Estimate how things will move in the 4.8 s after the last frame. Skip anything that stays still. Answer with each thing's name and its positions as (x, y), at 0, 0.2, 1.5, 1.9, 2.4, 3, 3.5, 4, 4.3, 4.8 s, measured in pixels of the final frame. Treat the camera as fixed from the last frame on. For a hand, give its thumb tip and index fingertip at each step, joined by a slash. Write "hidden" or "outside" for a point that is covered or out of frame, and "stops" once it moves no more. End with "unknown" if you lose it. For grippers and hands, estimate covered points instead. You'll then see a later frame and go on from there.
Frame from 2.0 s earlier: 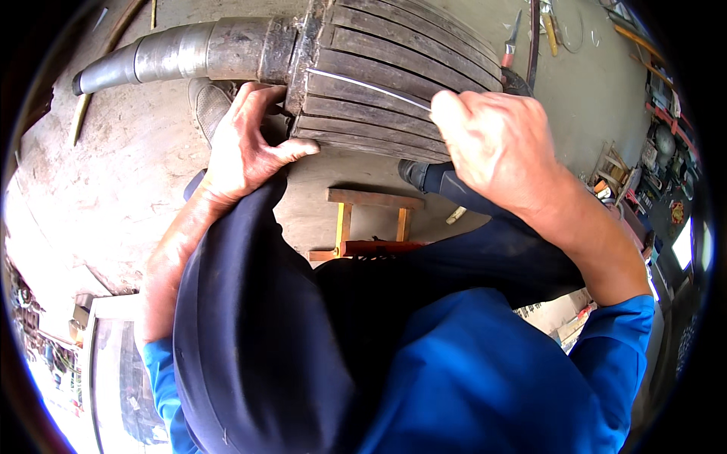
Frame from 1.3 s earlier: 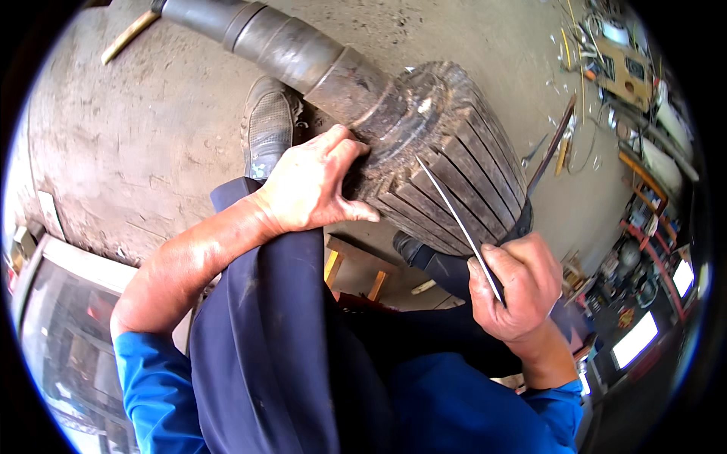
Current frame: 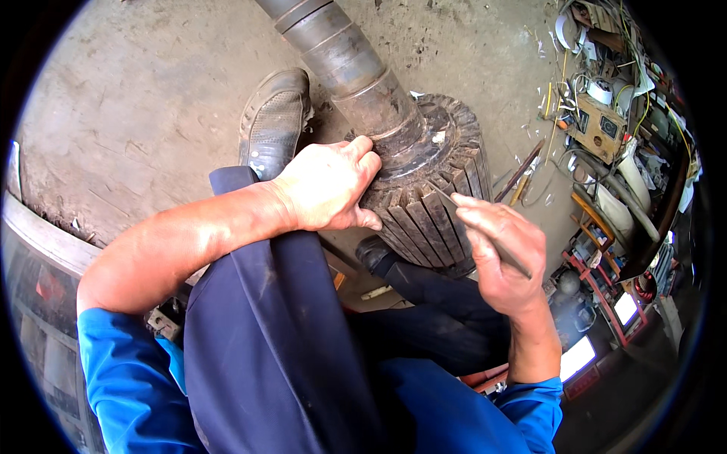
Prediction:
flat grey saw blade piece: (483, 233) (484, 228) (463, 266) (462, 248) (448, 252) (436, 248) (455, 247) (474, 248) (454, 254) (466, 264)
left hand: (367, 226)/(366, 168) (367, 226)/(360, 173) (348, 229)/(349, 172) (349, 230)/(354, 170) (349, 231)/(355, 167) (356, 228)/(350, 172) (354, 228)/(347, 174) (351, 230)/(355, 166) (351, 227)/(355, 162) (348, 224)/(351, 158)
right hand: (471, 230)/(462, 215) (471, 230)/(462, 214) (456, 284)/(466, 267) (456, 260)/(455, 239) (443, 261)/(444, 243) (431, 245)/(428, 228) (444, 245)/(441, 230) (458, 248)/(454, 230) (449, 257)/(449, 241) (457, 265)/(456, 247)

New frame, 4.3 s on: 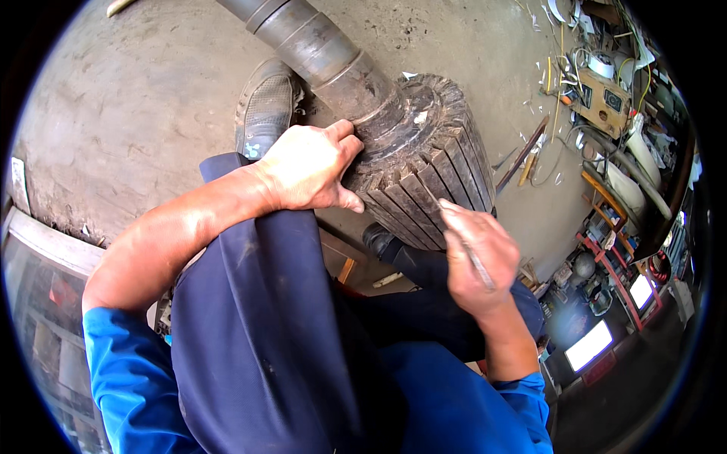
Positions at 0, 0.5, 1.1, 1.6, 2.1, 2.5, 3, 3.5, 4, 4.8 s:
flat grey saw blade piece: (454, 230) (469, 240) (478, 255) (467, 264) (461, 275) (446, 242) (449, 227) (443, 257) (415, 244) (450, 218)
left hand: (351, 209)/(351, 144) (348, 206)/(347, 140) (336, 204)/(344, 137) (335, 200)/(340, 133) (337, 202)/(343, 135) (351, 207)/(349, 145) (357, 210)/(355, 148) (354, 211)/(355, 148) (355, 210)/(347, 154) (352, 209)/(353, 147)
right hand: (451, 234)/(449, 217) (460, 243)/(456, 223) (465, 254)/(463, 236) (462, 256)/(464, 240) (459, 262)/(461, 248) (436, 231)/(440, 211) (436, 229)/(444, 210) (415, 275)/(441, 251) (400, 264)/(400, 239) (438, 209)/(425, 184)

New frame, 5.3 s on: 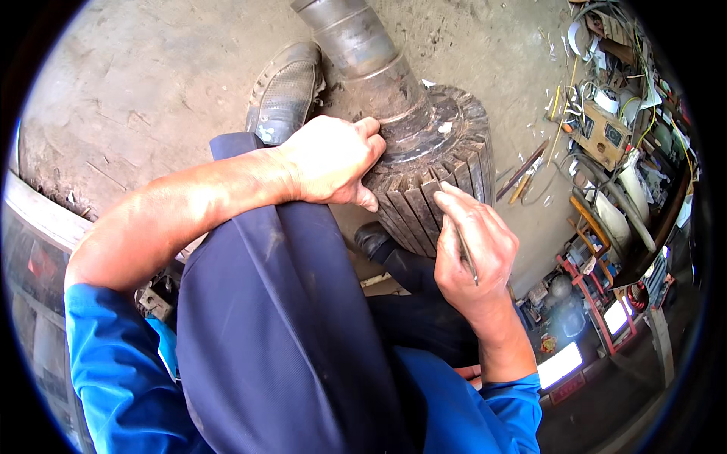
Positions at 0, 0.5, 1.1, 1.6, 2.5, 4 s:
flat grey saw blade piece: (458, 233) (486, 239) (442, 239) (460, 238) (454, 226) (459, 256)
right hand: (450, 220)/(444, 196) (477, 236)/(470, 218) (438, 235)/(437, 210) (448, 230)/(446, 206) (444, 222)/(441, 199) (462, 280)/(471, 270)

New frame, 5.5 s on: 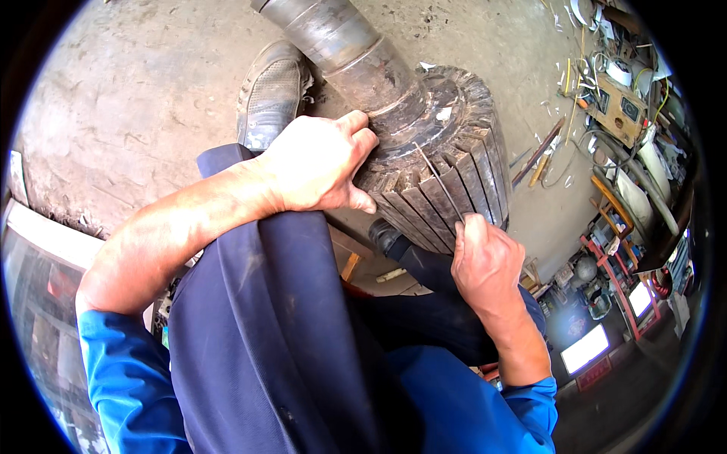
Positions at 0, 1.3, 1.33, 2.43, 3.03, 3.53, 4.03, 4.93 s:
flat grey saw blade piece: (450, 199) (472, 250) (473, 252) (585, 252) (546, 328) (566, 139) (522, 148) (493, 151)
left hand: (364, 208)/(356, 150) (346, 197)/(355, 126) (346, 196)/(353, 125) (470, 254)/(565, 121) (535, 353)/(556, 334) (564, 168)/(548, 136) (527, 162)/(530, 126) (491, 156)/(482, 144)
right hand: (464, 234)/(467, 235) (482, 282)/(493, 271) (482, 285)/(494, 271) (570, 305)/(559, 292) (577, 365)/(576, 345) (410, 238)/(410, 239) (451, 260)/(451, 259) (566, 323)/(589, 280)

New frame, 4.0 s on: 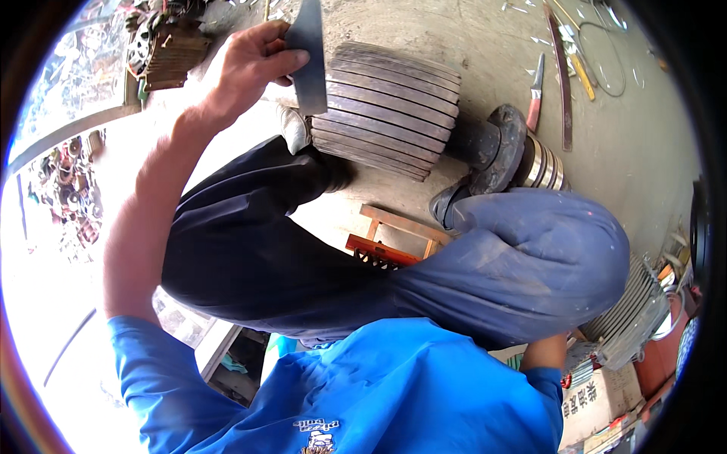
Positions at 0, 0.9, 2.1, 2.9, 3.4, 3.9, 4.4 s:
flat grey saw blade piece: (309, 54) (347, 67) (341, 72) (339, 82) (339, 84) (333, 90) (329, 95)
ball-peen hammer with wooden handle: hidden (545, 79) (401, 40) (381, 64) (381, 75) (361, 93) (352, 115)
left hand: (302, 58)/(312, 42) (343, 70)/(343, 71) (334, 79)/(334, 73) (331, 90)/(334, 77) (329, 93)/(331, 81) (325, 95)/(330, 85) (322, 102)/(327, 90)
right hand: (570, 242)/(573, 242) (540, 111)/(547, 47) (377, 61)/(384, 1) (375, 89)/(369, 16) (378, 109)/(375, 25) (366, 130)/(348, 42) (365, 166)/(345, 72)

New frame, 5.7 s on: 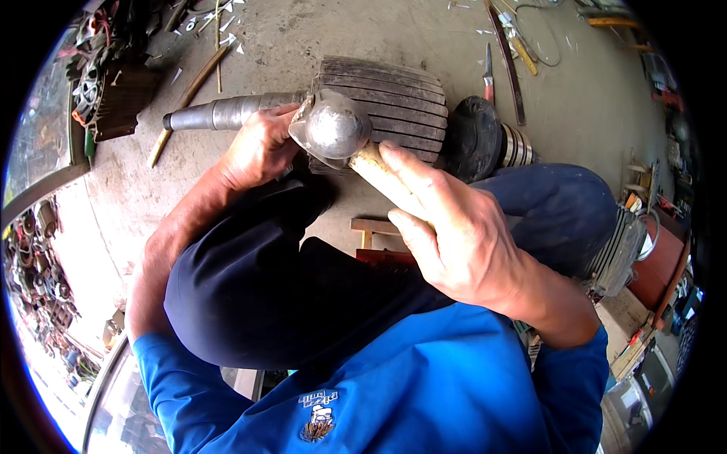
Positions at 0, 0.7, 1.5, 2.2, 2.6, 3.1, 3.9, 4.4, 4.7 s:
flat grey saw blade piece: hidden hidden hidden hidden hidden hidden (332, 118) (345, 93) (348, 97)
ball-peen hammer with wooden handle: (384, 177) (332, 197) (429, 137) (390, 179) (373, 201) (416, 230) (475, 166) (479, 152) (488, 101)
left hand: (303, 147)/(320, 130) (303, 166)/(318, 129) (321, 128)/(327, 113) (300, 168)/(322, 137) (313, 169)/(323, 135) (304, 154)/(320, 132) (325, 127)/(319, 119) (345, 101)/(324, 97) (345, 109)/(333, 102)
right hand: (404, 217)/(391, 153) (375, 248)/(358, 190) (440, 182)/(432, 93) (420, 221)/(405, 158) (401, 254)/(395, 190) (411, 265)/(425, 192) (475, 191)/(481, 131) (481, 178)/(482, 118) (491, 125)/(481, 56)

